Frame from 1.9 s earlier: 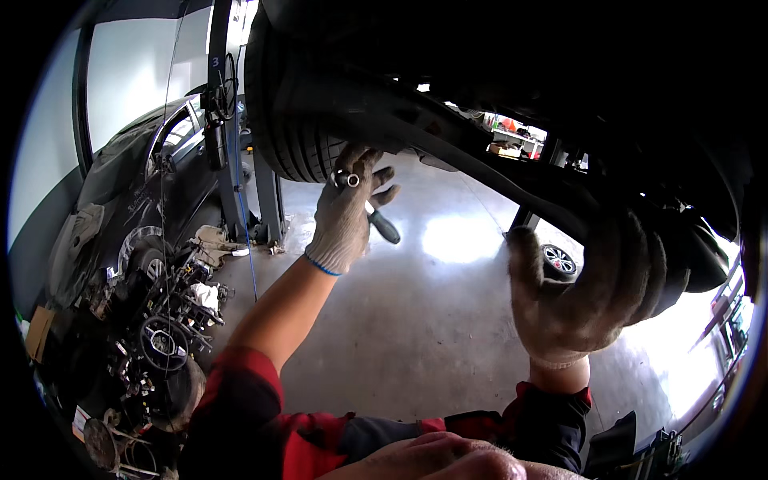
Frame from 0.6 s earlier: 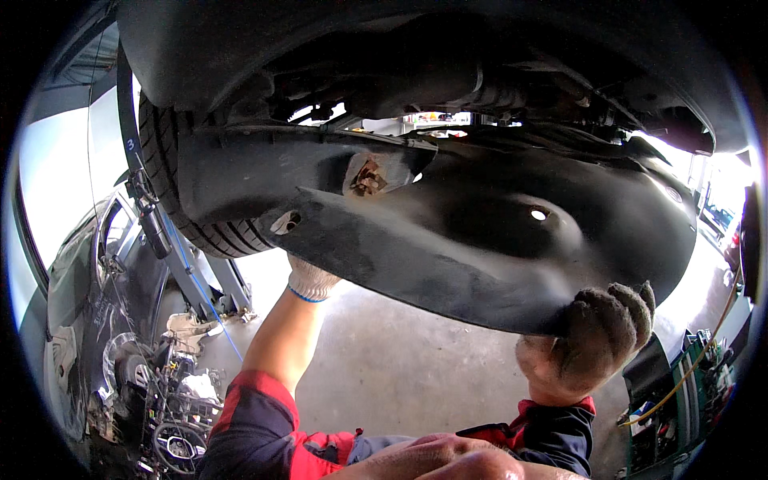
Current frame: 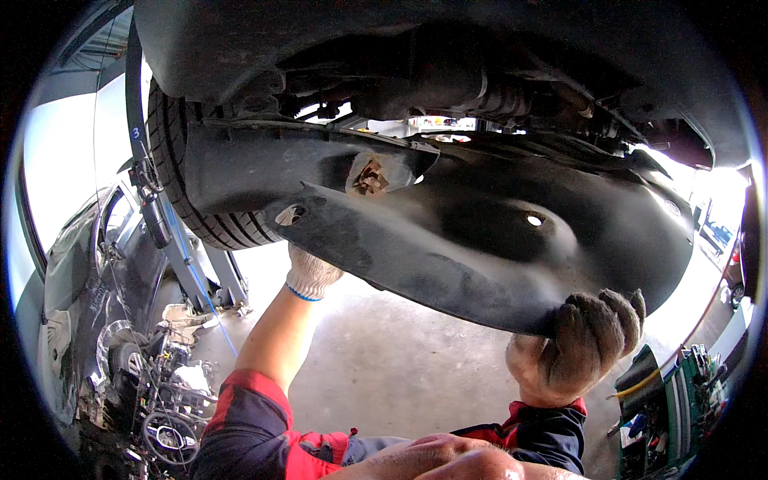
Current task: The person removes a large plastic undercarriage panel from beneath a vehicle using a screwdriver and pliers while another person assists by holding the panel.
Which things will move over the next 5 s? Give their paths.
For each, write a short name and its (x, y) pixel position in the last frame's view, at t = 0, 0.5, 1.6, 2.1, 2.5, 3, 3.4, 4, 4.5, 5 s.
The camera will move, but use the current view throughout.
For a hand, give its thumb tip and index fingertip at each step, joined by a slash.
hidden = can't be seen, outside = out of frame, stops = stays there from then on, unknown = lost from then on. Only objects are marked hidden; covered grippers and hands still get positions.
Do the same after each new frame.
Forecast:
large black plastic undercarriage panel: (480, 226) (476, 210) (327, 191) (349, 188) (368, 188) (387, 189) (352, 202) (346, 213) (362, 217) (412, 230)
ratchet wrench with dark handle: hidden (361, 252) (221, 231) (226, 229) (255, 236) (291, 252) (255, 271) (237, 296) (254, 306) (272, 309)
left hand: (353, 237)/(344, 205) (352, 225)/(353, 209) (187, 173)/(204, 142) (254, 197)/(222, 132) (277, 194)/(253, 175) (278, 200)/(266, 188) (229, 222)/(224, 145) (216, 256)/(200, 158) (227, 263)/(206, 167) (221, 261)/(210, 191)
right hand: (518, 327)/(557, 313) (537, 315)/(562, 304) (513, 269)/(561, 235) (456, 226)/(479, 219) (445, 225)/(476, 223) (455, 220)/(486, 220) (458, 221)/(489, 220) (474, 230)/(502, 225) (470, 236)/(511, 233) (474, 238)/(527, 223)

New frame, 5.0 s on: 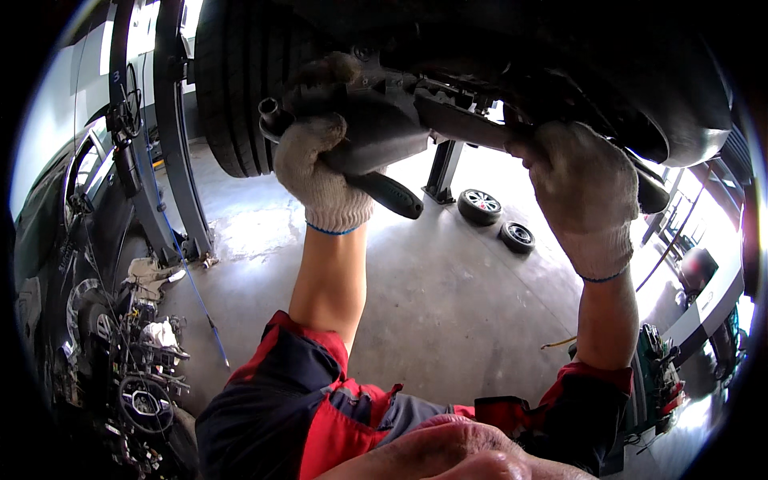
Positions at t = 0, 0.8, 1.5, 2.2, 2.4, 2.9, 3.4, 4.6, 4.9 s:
large black plastic undercarriage panel: (492, 130) (572, 216) (546, 235) (535, 252) (537, 261) (536, 268) (533, 286) (536, 251) (558, 240)
ratchet wrench with dark handle: (364, 182) (434, 291) (396, 300) (369, 319) (366, 327) (366, 325) (501, 257) (504, 257) (498, 261)
left hand: (324, 137)/(324, 80) (419, 249)/(437, 143) (390, 275)/(409, 210) (376, 314)/(378, 301) (373, 316)/(383, 302) (386, 314)/(393, 314) (511, 259)/(510, 260) (508, 258)/(505, 259) (502, 264)/(501, 263)
right hand: (512, 147)/(541, 144) (555, 249)/(562, 252) (515, 307)/(527, 286) (460, 342)/(462, 326) (457, 347)/(459, 334) (458, 354)/(460, 342) (449, 357)/(453, 345) (486, 316)/(483, 310) (600, 231)/(614, 222)

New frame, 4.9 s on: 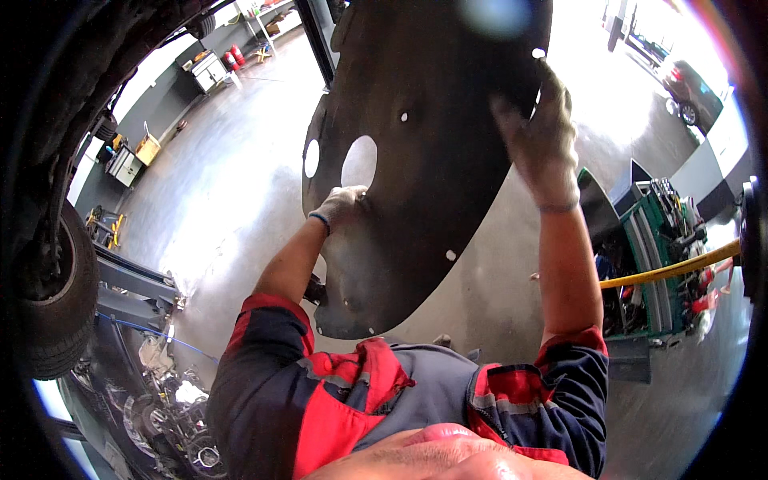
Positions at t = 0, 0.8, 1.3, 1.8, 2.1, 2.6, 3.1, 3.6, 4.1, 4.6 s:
large black plastic undercarriage panel: (426, 138) (477, 71) (491, 54) (496, 23) (490, 30) (498, 39) (505, 43) (505, 58) (502, 45) (460, 23)
ratchet wrench with dark handle: (360, 198) (444, 195) (463, 176) (451, 175) (428, 197) (421, 205) (428, 206) (463, 167) (434, 178) (388, 124)
left hand: (366, 202)/(368, 197) (442, 196)/(441, 192) (464, 180)/(465, 180) (451, 177)/(455, 169) (431, 201)/(431, 202) (423, 209)/(421, 213) (430, 211)/(428, 216) (478, 158)/(470, 153) (447, 166)/(442, 165) (394, 104)/(398, 110)
right hand: (501, 101)/(537, 67) (565, 75)/(558, 62) (554, 66)/(551, 71) (545, 73)/(541, 77) (537, 76)/(534, 77) (529, 74)/(530, 72) (533, 83)/(539, 73) (544, 111)/(552, 94) (495, 119)/(495, 101) (461, 80)/(466, 69)

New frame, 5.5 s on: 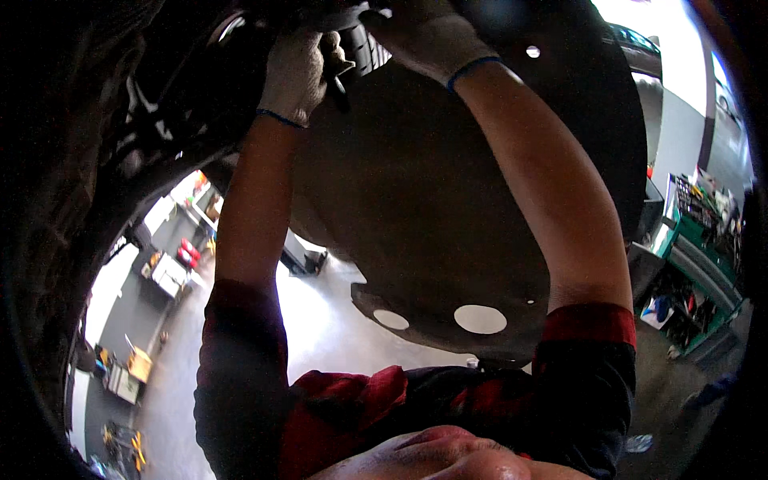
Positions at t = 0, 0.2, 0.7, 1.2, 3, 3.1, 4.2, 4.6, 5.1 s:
ratchet wrench with dark handle: (335, 78) (351, 57) (343, 55) (327, 61) (344, 65) (345, 60) (350, 55) (358, 54) (309, 68)
left hand: (340, 39)/(338, 34) (335, 21)/outside (353, 16)/outside (356, 12)/(363, 6) (351, 62)/(355, 53) (358, 63)/(358, 48) (367, 68)/(351, 30) (371, 65)/(373, 47) (335, 35)/(337, 53)
right hand: (367, 12)/outside (368, 3)/outside (370, 1)/outside (360, 2)/outside (365, 7)/outside (367, 7)/outside (365, 14)/outside (374, 7)/(396, 6) (367, 8)/(382, 1)

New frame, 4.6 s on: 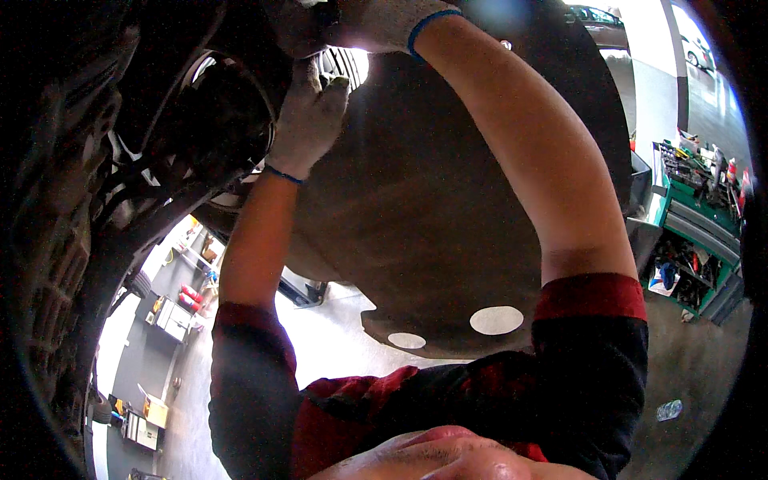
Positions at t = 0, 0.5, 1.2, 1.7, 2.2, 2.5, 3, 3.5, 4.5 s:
ratchet wrench with dark handle: (324, 79) (276, 101) (273, 101) (271, 98) (273, 98) (321, 108) (279, 108) (318, 79) (303, 105)
left hand: (338, 88)/(338, 70) (296, 65)/(302, 82) (292, 82)/(298, 100) (309, 83)/(312, 94) (307, 76)/(301, 98) (314, 85)/(312, 97) (323, 91)/(325, 102) (312, 86)/(312, 83) (314, 90)/(308, 98)
right hand: (332, 30)/(354, 25) (325, 32)/(339, 22) (323, 32)/(333, 25) (327, 34)/(339, 27) (320, 35)/(336, 29) (325, 36)/(340, 29) (318, 43)/(331, 28) (318, 39)/(335, 33) (304, 39)/(318, 25)

